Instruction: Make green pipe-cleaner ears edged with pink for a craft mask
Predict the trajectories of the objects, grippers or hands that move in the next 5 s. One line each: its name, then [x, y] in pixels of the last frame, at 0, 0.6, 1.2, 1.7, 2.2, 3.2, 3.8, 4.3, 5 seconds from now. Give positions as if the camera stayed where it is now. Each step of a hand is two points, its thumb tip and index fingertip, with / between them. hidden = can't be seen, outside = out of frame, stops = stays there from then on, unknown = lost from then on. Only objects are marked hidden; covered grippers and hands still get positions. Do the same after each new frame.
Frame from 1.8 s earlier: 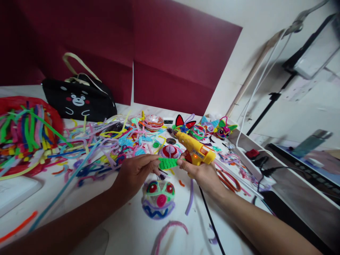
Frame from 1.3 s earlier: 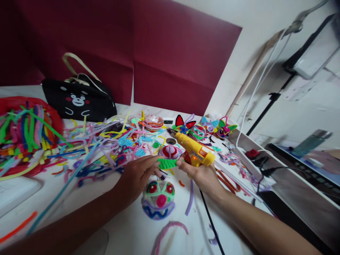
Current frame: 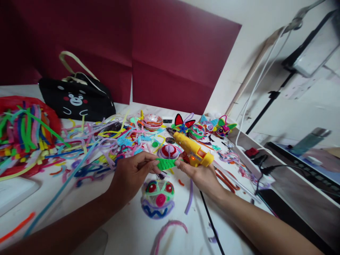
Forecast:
green pipe-cleaner ear: [166, 164] [167, 164] [167, 163] [154, 147] [157, 146] [154, 143] stops
yellow hot glue gun: [193, 148] [194, 148] [194, 148] [185, 165] [178, 173] [184, 161] [180, 167] [179, 173] [182, 166]
left hand: [159, 160]/[159, 162] [161, 163]/[160, 162] [161, 162]/[160, 162] [147, 151]/[147, 149] [148, 153]/[149, 151] [146, 151]/[144, 150] [146, 152]/[147, 151] stops
right hand: [177, 160]/[179, 161] [177, 159]/[180, 160] [178, 159]/[181, 158] [176, 172]/[180, 173] [172, 179]/[176, 178] [178, 164]/[184, 169] [174, 170]/[181, 175] [172, 182]/[179, 181] [174, 169]/[183, 176]

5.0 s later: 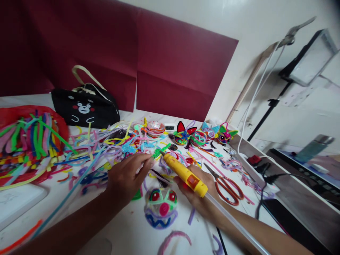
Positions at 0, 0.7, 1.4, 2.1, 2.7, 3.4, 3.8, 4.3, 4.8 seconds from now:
green pipe-cleaner ear: [160, 152] [160, 151] [160, 150] [162, 152] [164, 155] [166, 156] [166, 158] [164, 156] [160, 153]
yellow hot glue gun: [185, 174] [190, 165] [195, 160] [212, 196] [210, 201] stops
right hand: [178, 177]/[186, 184] [183, 170]/[189, 174] [187, 167]/[195, 170] [218, 210]/[215, 190] [210, 162]/[211, 158] [220, 159]/[220, 155] [220, 164]/[217, 162] [196, 203]/[192, 207] [188, 161]/[188, 162]

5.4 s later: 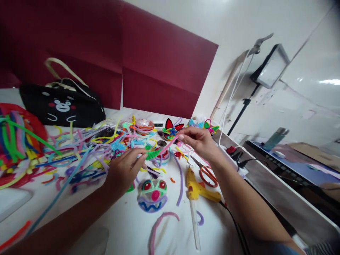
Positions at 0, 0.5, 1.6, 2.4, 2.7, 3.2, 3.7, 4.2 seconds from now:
green pipe-cleaner ear: [152, 154] [157, 156] [156, 156] [155, 157] [155, 157] [155, 157] [156, 159] [159, 157]
pink pipe cleaner strip: [168, 145] [159, 150] [158, 150] [157, 151] [157, 150] [157, 151] [158, 152] [160, 151]
right hand: [178, 137]/[178, 138] [169, 146]/[168, 147] [167, 148]/[166, 150] [166, 149]/[165, 151] [167, 150]/[165, 151] [167, 151]/[165, 152] [167, 151]/[166, 151] [169, 148]/[169, 151]

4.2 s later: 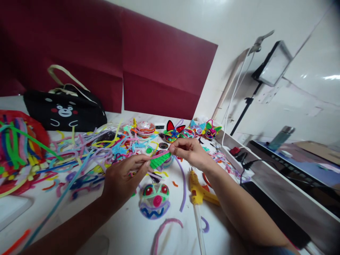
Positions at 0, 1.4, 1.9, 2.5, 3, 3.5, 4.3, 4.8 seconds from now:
right hand: [170, 151]/[170, 153] [169, 153]/[165, 154] [170, 155]/[165, 156] [170, 154]/[164, 156] [168, 154]/[162, 155] [167, 154]/[160, 152] [164, 154]/[163, 158] [165, 154]/[163, 157]

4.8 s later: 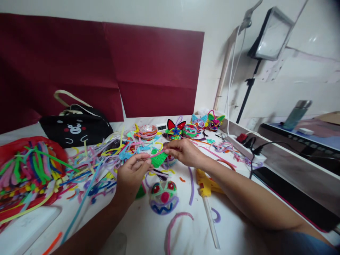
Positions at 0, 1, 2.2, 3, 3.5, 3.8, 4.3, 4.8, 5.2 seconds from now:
green pipe-cleaner ear: [158, 159] [159, 163] [155, 166] [154, 171] [153, 169] [154, 171] [153, 174] [150, 172] [150, 172]
pink pipe cleaner strip: [160, 152] [161, 154] [161, 155] [161, 159] [159, 156] [160, 158] [159, 160] [156, 158] [156, 158]
left hand: [152, 160]/[148, 157] [154, 162]/[152, 161] [154, 162]/[153, 163] [156, 165]/[156, 166] [155, 163]/[154, 163] [156, 164]/[155, 165] [157, 163]/[157, 166] [153, 162]/[153, 163] [152, 162]/[153, 162]
right hand: [165, 152]/[164, 155] [164, 154]/[164, 159] [163, 159]/[159, 158] [161, 163]/[157, 163] [161, 158]/[159, 159] [161, 161]/[161, 164] [161, 163]/[161, 166] [160, 158]/[157, 160] [159, 160]/[157, 162]

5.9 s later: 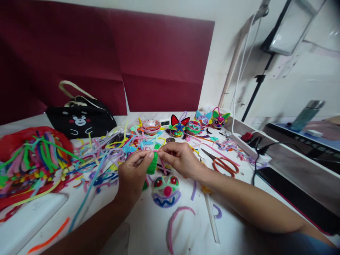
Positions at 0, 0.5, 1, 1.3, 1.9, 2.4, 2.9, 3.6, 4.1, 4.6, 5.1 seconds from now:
green pipe-cleaner ear: [152, 164] [161, 151] [173, 136] [173, 139] [173, 139] [178, 147] [174, 145] [177, 145] [181, 152] [181, 155] [177, 144]
pink pipe cleaner strip: [158, 152] [165, 138] [177, 125] [176, 126] [178, 126] [179, 132] [177, 131] [175, 132] [173, 148] [175, 152] [174, 133]
left hand: [153, 155]/[153, 155] [159, 140]/[161, 140] [170, 127]/[171, 127] [170, 129]/[171, 128] [170, 127]/[172, 127] [180, 133]/[180, 138] [177, 131]/[175, 136] [176, 131]/[174, 136] [179, 132]/[176, 140] [179, 144]/[177, 146] [174, 133]/[171, 135]
right hand: [160, 154]/[159, 159] [167, 140]/[165, 145] [179, 126]/[175, 131] [177, 129]/[175, 134] [179, 128]/[179, 133] [182, 136]/[186, 141] [180, 133]/[181, 139] [177, 135]/[178, 140] [179, 139]/[183, 146] [177, 145]/[182, 149] [184, 135]/[182, 135]

